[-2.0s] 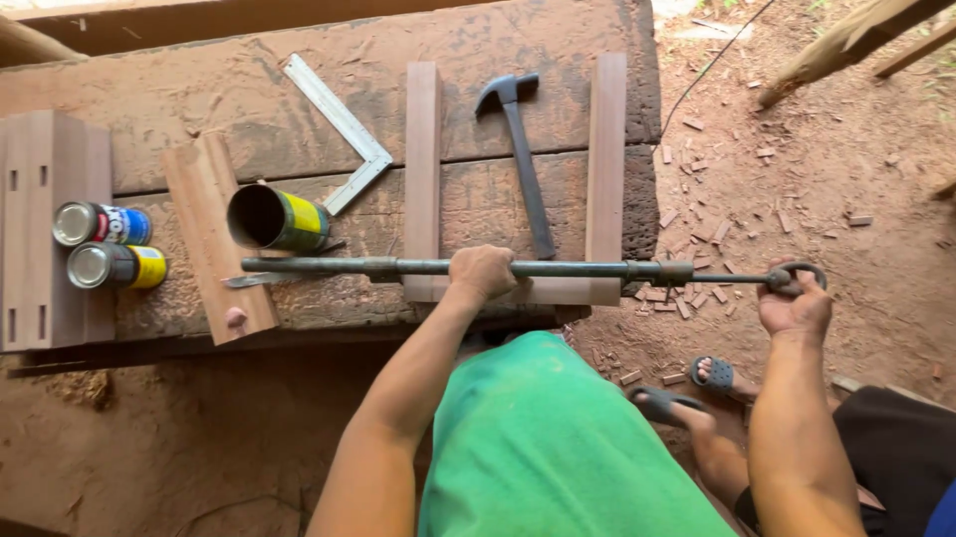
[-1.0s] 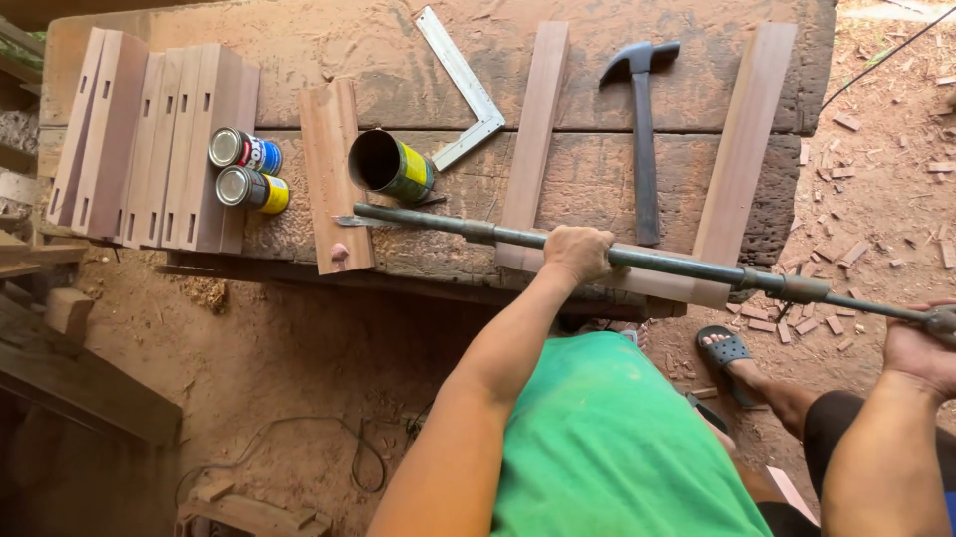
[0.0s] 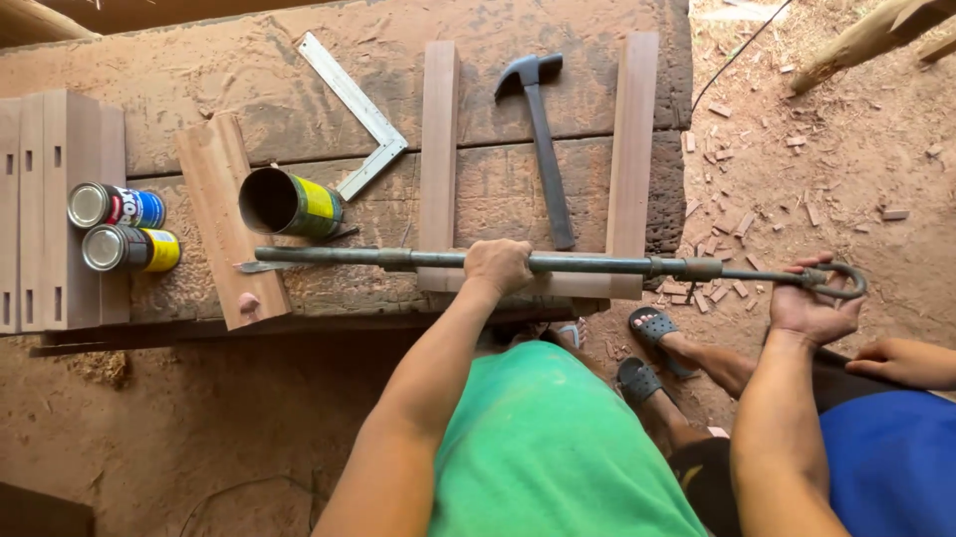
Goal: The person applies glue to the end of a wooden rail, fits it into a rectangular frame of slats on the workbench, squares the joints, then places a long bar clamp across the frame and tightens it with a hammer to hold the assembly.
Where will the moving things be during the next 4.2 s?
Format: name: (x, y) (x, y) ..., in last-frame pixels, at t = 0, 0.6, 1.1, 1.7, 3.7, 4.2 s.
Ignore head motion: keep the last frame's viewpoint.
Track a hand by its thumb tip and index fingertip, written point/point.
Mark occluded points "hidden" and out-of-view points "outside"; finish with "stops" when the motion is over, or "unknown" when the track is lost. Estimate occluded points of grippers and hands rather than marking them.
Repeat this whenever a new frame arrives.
long metal bar clamp: (562, 263) (567, 264) (563, 265) (545, 273) (539, 257) (539, 257)
claw hammer: (544, 142) (544, 142) (544, 142) (544, 142) (603, 345) (614, 336)
left hand: (542, 268)/(516, 267) (552, 269)/(521, 263) (553, 292)/(551, 255) (556, 288)/(555, 260) (323, 182)/(317, 174) (281, 189)/(289, 191)
right hand: (860, 291)/(846, 270) (883, 273)/(838, 272) (860, 269)/(840, 274) (836, 263)/(832, 295) (570, 385)/(584, 382) (583, 384)/(592, 385)

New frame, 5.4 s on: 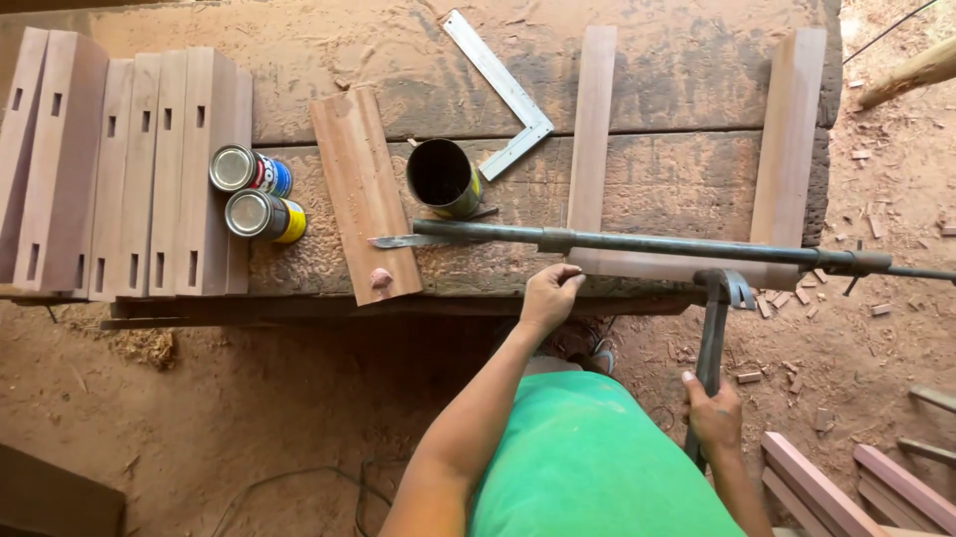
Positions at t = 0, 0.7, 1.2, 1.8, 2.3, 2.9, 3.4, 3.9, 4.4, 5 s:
claw hammer: (711, 351) (724, 354) (724, 354) (668, 322) (652, 317) (651, 324) (709, 354) (740, 382) (796, 429) (803, 467)
small nail: (569, 274) (579, 259) (582, 260) (590, 263) (593, 263) hidden hidden hidden hidden hidden
left hand: (578, 280)/(579, 273) (588, 261)/(590, 253) (589, 261)/(591, 252) (595, 264)/(601, 258) (596, 265)/(601, 260) (572, 273)/(571, 217) stops
right hand: (687, 378)/(689, 380) (705, 384)/(703, 387) (707, 385)/(703, 385) (655, 366)/(666, 358) (647, 364)/(659, 353) (642, 366)/(654, 359) (671, 380)/(682, 366) (686, 385)/(688, 379) (712, 399)/(726, 389) (719, 417)/(730, 402)

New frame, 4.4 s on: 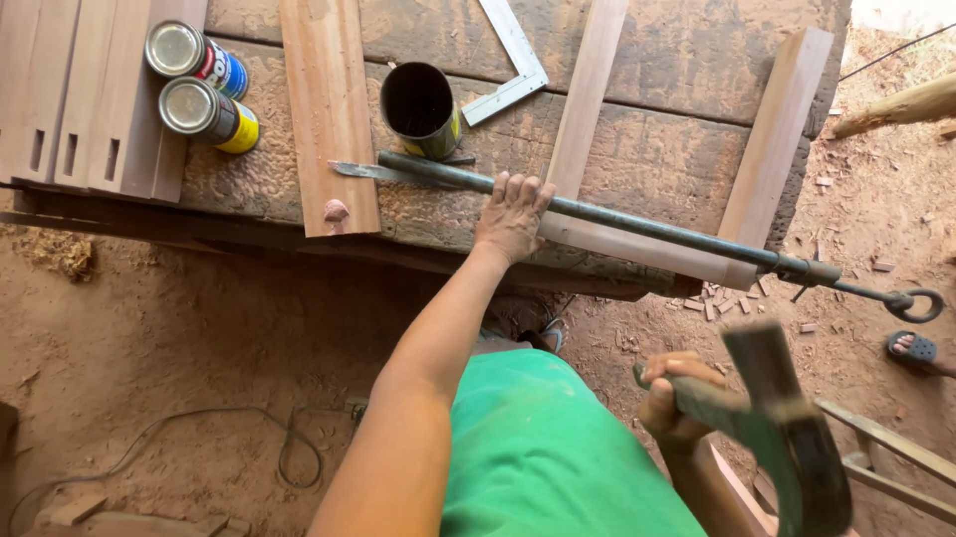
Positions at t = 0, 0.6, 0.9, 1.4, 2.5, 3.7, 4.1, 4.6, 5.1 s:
claw hammer: (732, 415) (730, 451) (600, 295) (594, 298) (697, 398) (651, 339) (638, 339) stops
left hand: (539, 237)/(543, 183) (537, 242)/(546, 186) (539, 242)/(545, 185) (537, 243)/(545, 184) (538, 242)/(546, 187) (419, 96)/(423, 95) (442, 105)/(436, 106) (432, 122)/(422, 117) (408, 83)/(414, 76)
right hand: (657, 379)/(672, 370) (660, 396)/(672, 383) (583, 333)/(596, 338) (580, 332)/(596, 338) (634, 360)/(648, 354) (634, 355)/(631, 369) (618, 348)/(615, 364) stops

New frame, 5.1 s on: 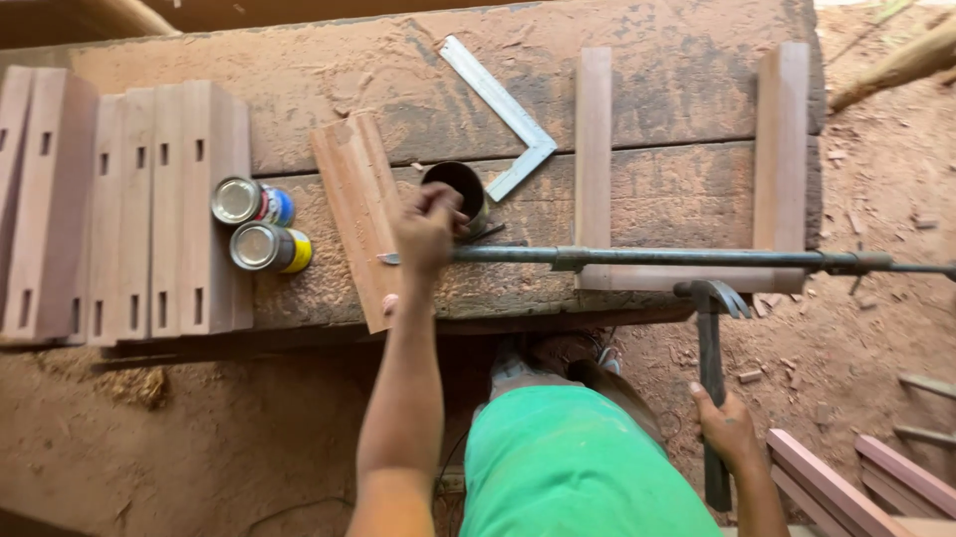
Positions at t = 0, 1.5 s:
claw hammer: (713, 376) (847, 371)
left hand: (452, 199)/(454, 190) (765, 289)/(759, 283)
right hand: (696, 389)/(695, 400) (843, 406)/(837, 406)

